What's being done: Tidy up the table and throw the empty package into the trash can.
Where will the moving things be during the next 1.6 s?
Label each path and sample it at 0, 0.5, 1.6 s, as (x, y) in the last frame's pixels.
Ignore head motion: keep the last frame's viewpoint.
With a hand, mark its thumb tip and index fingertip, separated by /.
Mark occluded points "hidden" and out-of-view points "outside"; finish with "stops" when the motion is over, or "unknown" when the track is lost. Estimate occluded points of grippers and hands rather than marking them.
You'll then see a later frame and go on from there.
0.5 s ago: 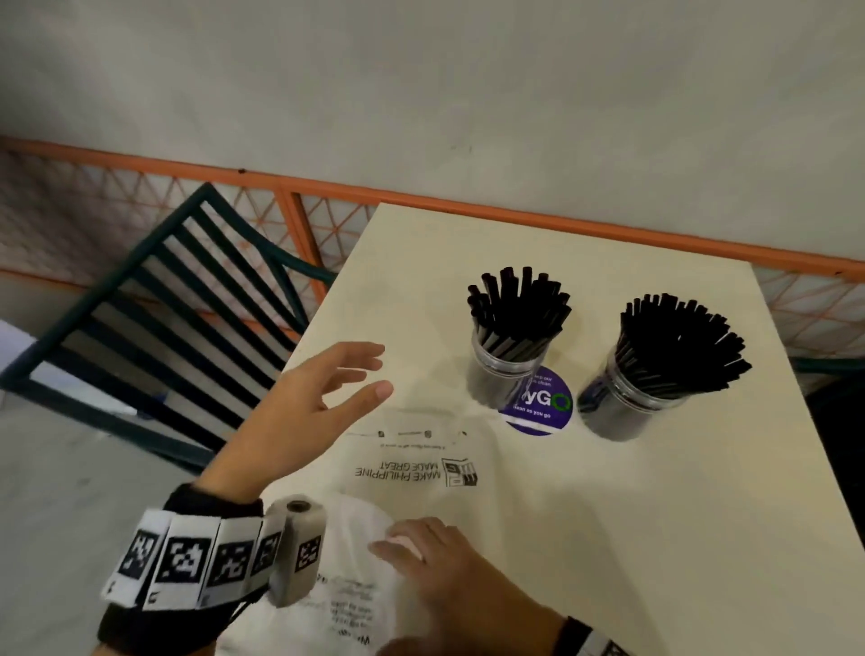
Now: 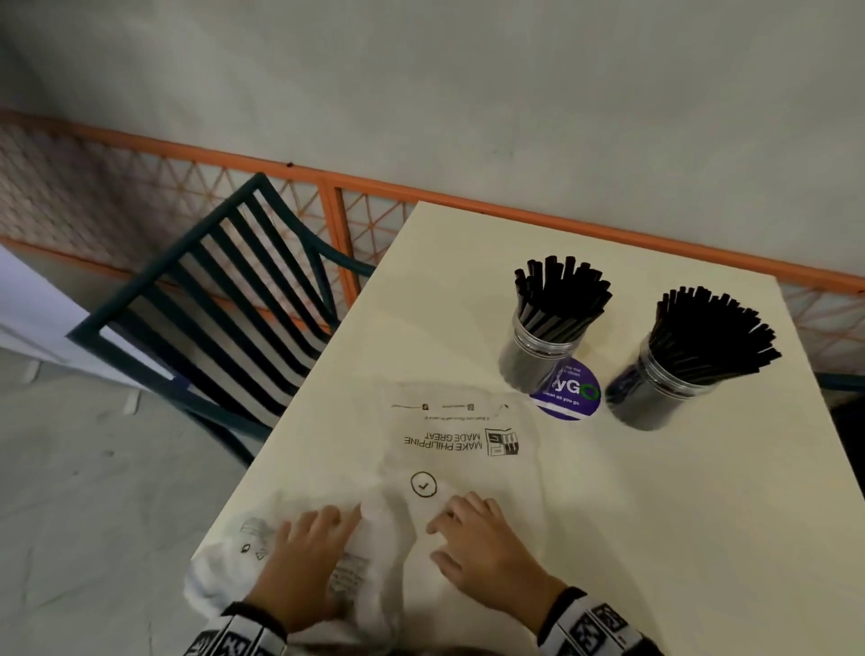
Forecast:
white plastic package with printed text: (300, 565) (389, 647) (265, 616)
clear plastic package with check mark logo: (457, 467) (457, 467) (437, 477)
left hand: outside/(342, 531) (392, 585)/(417, 572) (272, 585)/(290, 525)
right hand: (431, 549)/(424, 521) (402, 630)/(407, 519) (435, 531)/(448, 491)

